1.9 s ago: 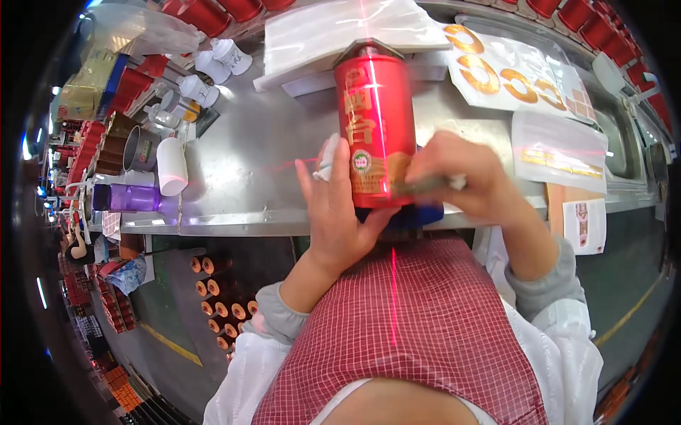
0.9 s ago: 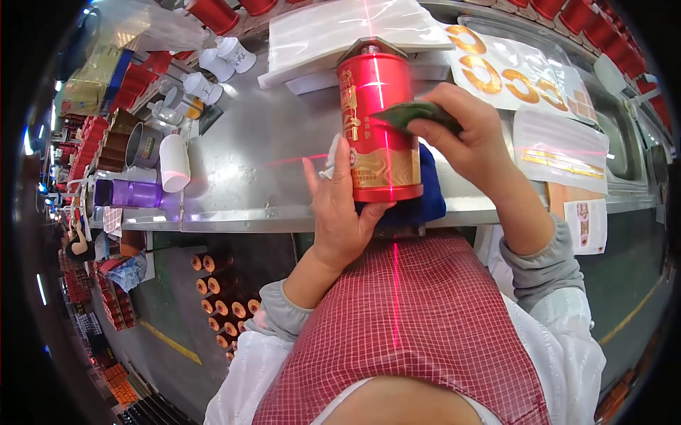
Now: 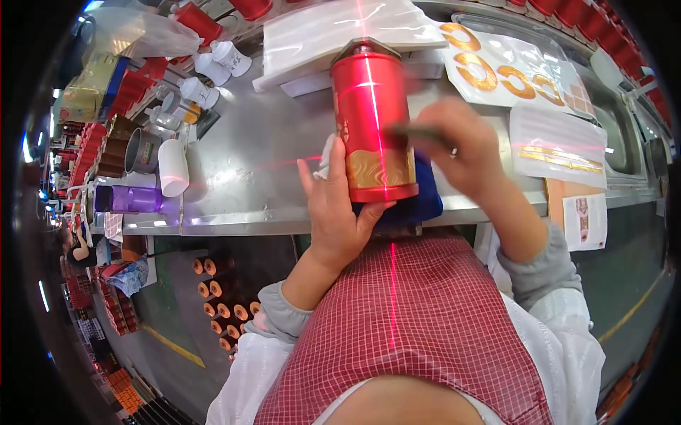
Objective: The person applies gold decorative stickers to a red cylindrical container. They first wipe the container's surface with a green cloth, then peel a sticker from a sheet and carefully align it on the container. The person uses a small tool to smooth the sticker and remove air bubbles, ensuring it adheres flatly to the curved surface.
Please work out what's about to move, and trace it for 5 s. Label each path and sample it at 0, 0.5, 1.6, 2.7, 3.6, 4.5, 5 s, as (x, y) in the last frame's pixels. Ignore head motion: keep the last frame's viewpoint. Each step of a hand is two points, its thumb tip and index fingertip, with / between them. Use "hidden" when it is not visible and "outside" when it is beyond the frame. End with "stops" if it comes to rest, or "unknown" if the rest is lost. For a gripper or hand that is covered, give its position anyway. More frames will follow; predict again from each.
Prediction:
dark green scraper tool: (419, 134) (416, 193) (424, 130) (417, 188) (423, 176) (429, 124) (428, 123)
right hand: (415, 151)/(415, 134) (412, 171)/(410, 155) (420, 158)/(420, 139) (411, 185)/(408, 166) (417, 171)/(416, 155) (419, 160)/(420, 143) (421, 157)/(421, 138)

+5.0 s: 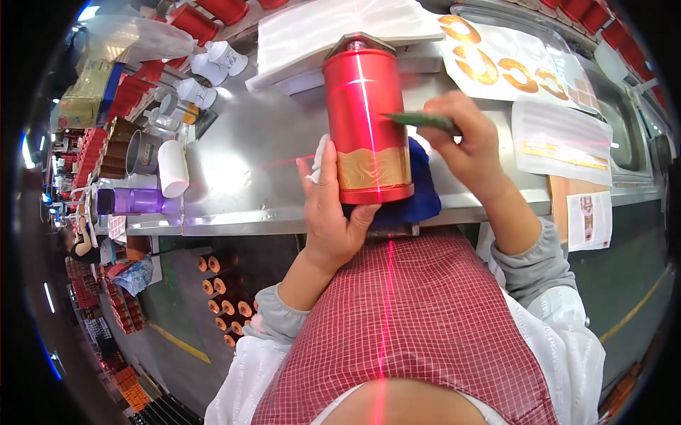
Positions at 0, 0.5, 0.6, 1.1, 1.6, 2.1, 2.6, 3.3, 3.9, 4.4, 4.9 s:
dark green scraper tool: (424, 121) (424, 116) (420, 194) (421, 151) (406, 144) (435, 145) (433, 134) (424, 143) hidden hidden hidden
left hand: (388, 208)/(327, 144) (380, 208)/(324, 145) (376, 207)/(322, 146) (374, 205)/(339, 169) (374, 204)/(342, 188) (370, 206)/(385, 208) (388, 203)/(398, 170) (382, 203)/(337, 145) (355, 203)/(317, 145) stops
right hand: (417, 157)/(417, 137) (418, 155)/(417, 136) (417, 177)/(415, 159) (422, 155)/(418, 130) (411, 159)/(391, 131) (432, 152)/(430, 122) (428, 165)/(426, 137) (424, 171)/(422, 151) (559, 152)/(549, 130) (556, 161)/(553, 148) (550, 147)/(554, 140)

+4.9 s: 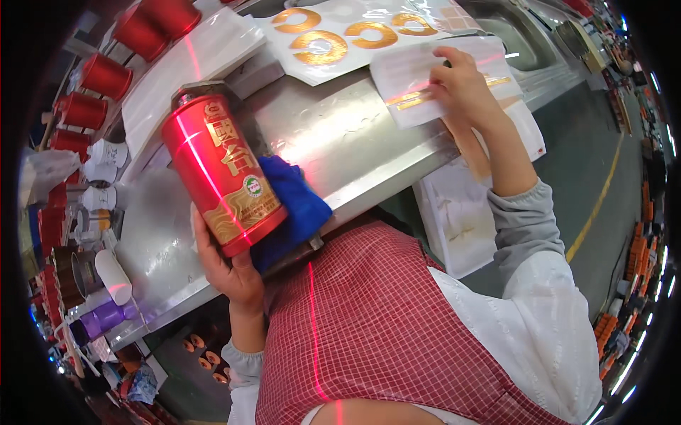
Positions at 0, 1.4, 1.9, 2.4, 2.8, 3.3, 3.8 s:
thin gold sticker strip: (428, 92) (261, 222) (270, 220) (280, 215) (281, 213) (279, 218) (296, 206)
left hand: (241, 250)/(195, 209) (231, 229)/(239, 228) (264, 236)/(207, 201) (248, 228)/(205, 191) (248, 227)/(206, 190) (260, 253)/(253, 250) (271, 261)/(275, 256)
right hand: (433, 87)/(434, 78) (281, 210)/(295, 203) (290, 204)/(308, 195) (303, 193)/(314, 189) (308, 193)/(318, 191) (316, 211)/(328, 193) (342, 183)/(356, 175)

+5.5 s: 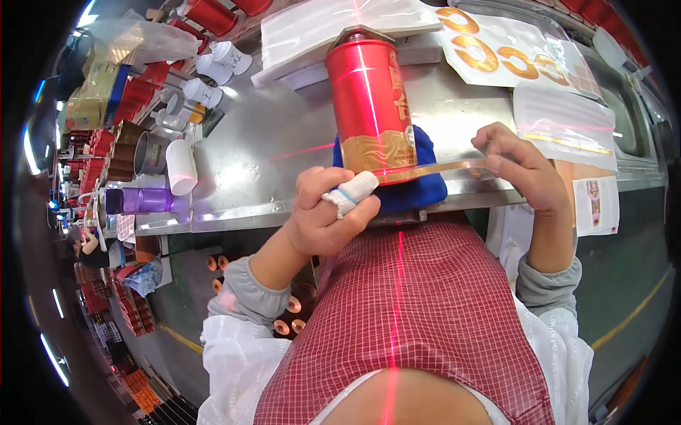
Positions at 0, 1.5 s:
left hand: (363, 207)/(372, 208) (376, 204)/(392, 203)
right hand: (489, 162)/(493, 169) (468, 163)/(471, 169)

